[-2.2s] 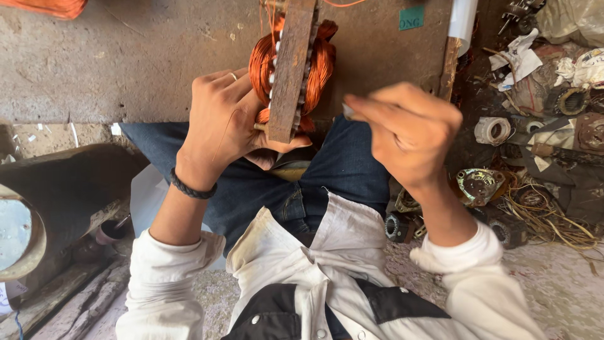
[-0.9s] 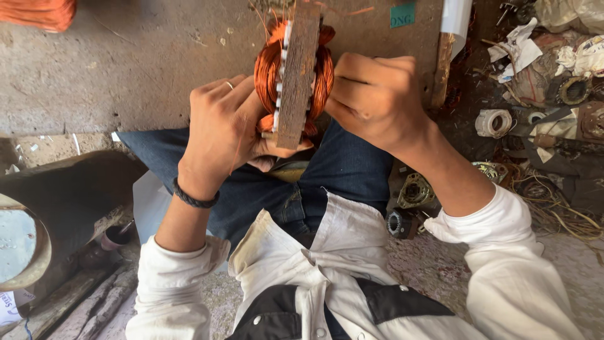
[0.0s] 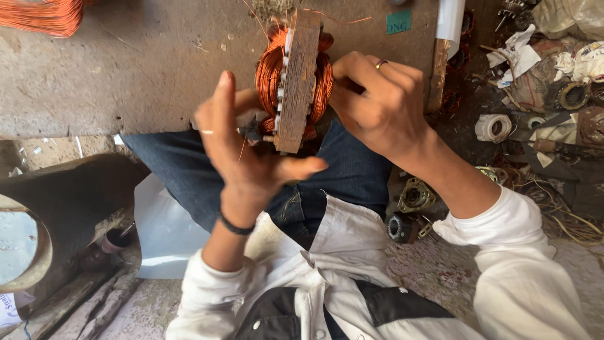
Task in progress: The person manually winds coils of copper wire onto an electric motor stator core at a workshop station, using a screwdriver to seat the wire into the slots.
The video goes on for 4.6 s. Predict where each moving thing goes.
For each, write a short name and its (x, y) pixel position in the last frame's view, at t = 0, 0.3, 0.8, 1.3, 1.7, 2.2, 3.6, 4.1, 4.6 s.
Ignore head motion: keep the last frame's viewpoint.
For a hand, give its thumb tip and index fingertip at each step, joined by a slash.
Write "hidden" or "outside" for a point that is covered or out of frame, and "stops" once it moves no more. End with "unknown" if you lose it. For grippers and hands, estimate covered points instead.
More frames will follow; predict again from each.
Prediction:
stator core with copper coils: (296, 80) (289, 68) (285, 56) (271, 52) (279, 56) (275, 42) (303, 42) (305, 39) (310, 29)
left hand: (326, 160)/(226, 74) (300, 131)/(218, 45) (290, 112)/(247, 31) (262, 106)/(234, 21) (268, 105)/(237, 23) (265, 88)/(233, 2) (327, 42)/(294, 19) (324, 26)/(319, 32) (338, 27)/(303, 13)
right hand: (334, 78)/(343, 92) (321, 90)/(333, 92) (310, 81)/(318, 80) (300, 85)/(302, 80) (294, 85)/(296, 82) (304, 73)/(302, 69) (283, 171)/(300, 112) (304, 99)/(297, 99) (326, 87)/(323, 90)

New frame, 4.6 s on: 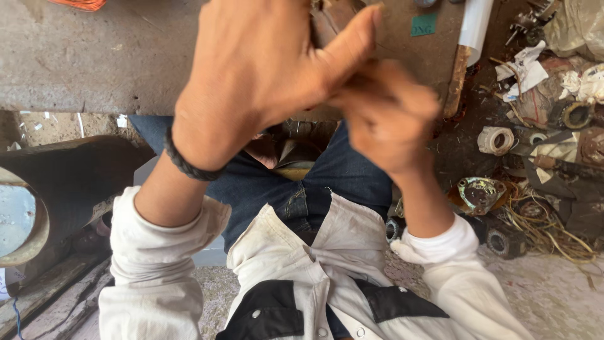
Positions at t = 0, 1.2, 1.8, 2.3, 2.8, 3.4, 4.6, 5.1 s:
stator core with copper coils: (332, 24) (354, 16) hidden hidden (374, 47) (335, 72) (331, 79) (329, 71)
left hand: (361, 23)/(327, 7) (382, 14)/(359, 2) unknown
right hand: (340, 84)/(337, 86) (341, 73)/(353, 91) (363, 87)/(364, 81) (370, 115)/(373, 110) (423, 124)/(442, 93) (310, 195)/(326, 145) (365, 90)/(363, 93) (370, 89)/(371, 75)

